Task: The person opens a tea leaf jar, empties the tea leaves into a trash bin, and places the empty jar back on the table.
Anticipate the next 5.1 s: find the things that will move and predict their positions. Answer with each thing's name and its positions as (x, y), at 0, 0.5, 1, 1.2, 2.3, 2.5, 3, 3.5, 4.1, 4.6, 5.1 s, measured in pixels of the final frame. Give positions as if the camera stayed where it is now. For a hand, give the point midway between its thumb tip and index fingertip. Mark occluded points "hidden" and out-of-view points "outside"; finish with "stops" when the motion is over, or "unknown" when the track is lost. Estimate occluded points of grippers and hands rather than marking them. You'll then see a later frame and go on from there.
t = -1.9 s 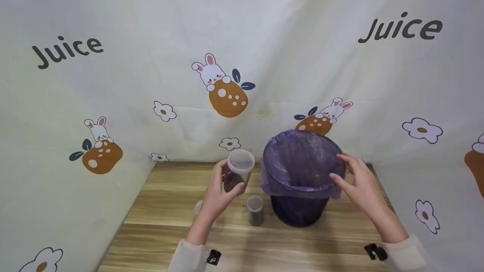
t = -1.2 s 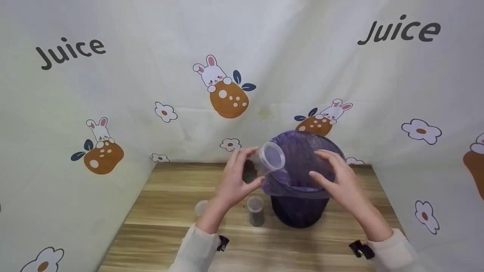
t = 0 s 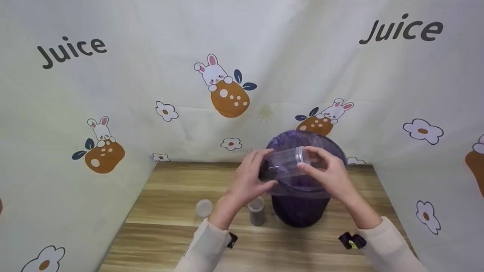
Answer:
clear plastic tea jar: (281, 165) (279, 168) (277, 173) (276, 171) (275, 173) stops
clear round jar lid: (302, 159) (301, 162) (299, 167) (300, 165) (298, 167) (298, 168) (297, 167) (297, 169) stops
left hand: (273, 168) (270, 173) (269, 176) (269, 176) (267, 177) (267, 177) (267, 177) stops
right hand: (297, 160) (297, 161) (294, 166) (294, 163) (294, 162) (293, 164) (292, 165) (293, 165) (291, 165) stops

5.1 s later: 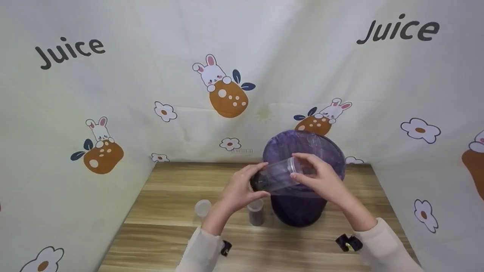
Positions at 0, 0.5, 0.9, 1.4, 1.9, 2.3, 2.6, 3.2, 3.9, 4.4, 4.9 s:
clear round jar lid: (295, 171) (295, 171) (294, 172) (296, 173) (295, 175) (295, 175) (296, 176) (294, 176) (295, 175) (297, 173) (305, 168)
right hand: (289, 168) (288, 167) (288, 168) (287, 171) (286, 174) (286, 177) (286, 179) (285, 172) (287, 173) (290, 173) (299, 168)

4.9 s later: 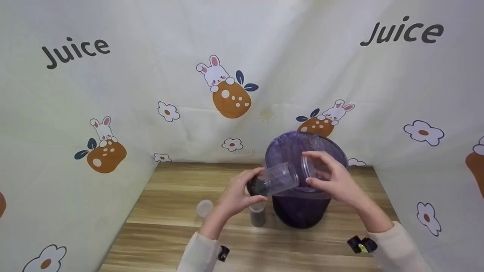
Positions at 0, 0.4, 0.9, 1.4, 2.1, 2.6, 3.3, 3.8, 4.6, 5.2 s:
clear round jar lid: (308, 169) (321, 166) (340, 164) (357, 168) (367, 189) (365, 205) (362, 223) (362, 230) stops
right hand: (302, 169) (314, 166) (332, 164) (350, 167) (360, 189) (358, 205) (356, 224) (356, 233) (362, 206) (357, 164)

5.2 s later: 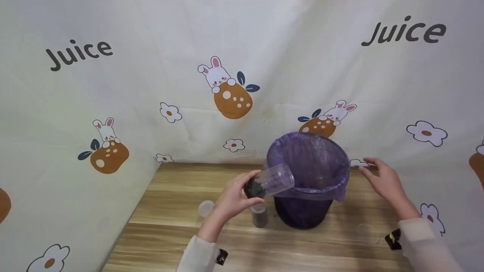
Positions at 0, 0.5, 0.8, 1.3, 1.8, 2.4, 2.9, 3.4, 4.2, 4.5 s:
clear plastic tea jar: (268, 182) (268, 182) (268, 181) (269, 175) (269, 159) (271, 144) (275, 137) (278, 133) stops
left hand: (259, 188) (259, 188) (258, 187) (260, 181) (259, 168) (262, 153) (264, 144) (266, 138) (266, 134) (265, 134)
right hand: (359, 165) (342, 156) (339, 160) stops

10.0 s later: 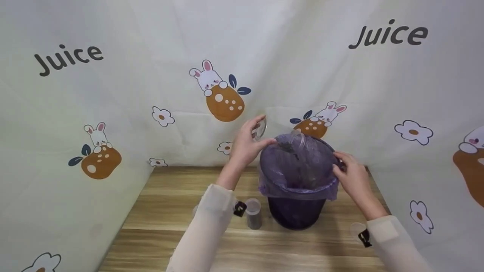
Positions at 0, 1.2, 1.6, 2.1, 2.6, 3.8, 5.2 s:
clear plastic tea jar: (281, 138) (282, 145) (282, 146) (279, 145) (280, 144) (278, 145) (272, 148)
left hand: (268, 130) (275, 138) (273, 139) (268, 139) (267, 140) (263, 142) (258, 146)
right hand: (331, 161) (331, 161) (332, 161) (329, 160) (335, 160) (349, 178) (352, 218)

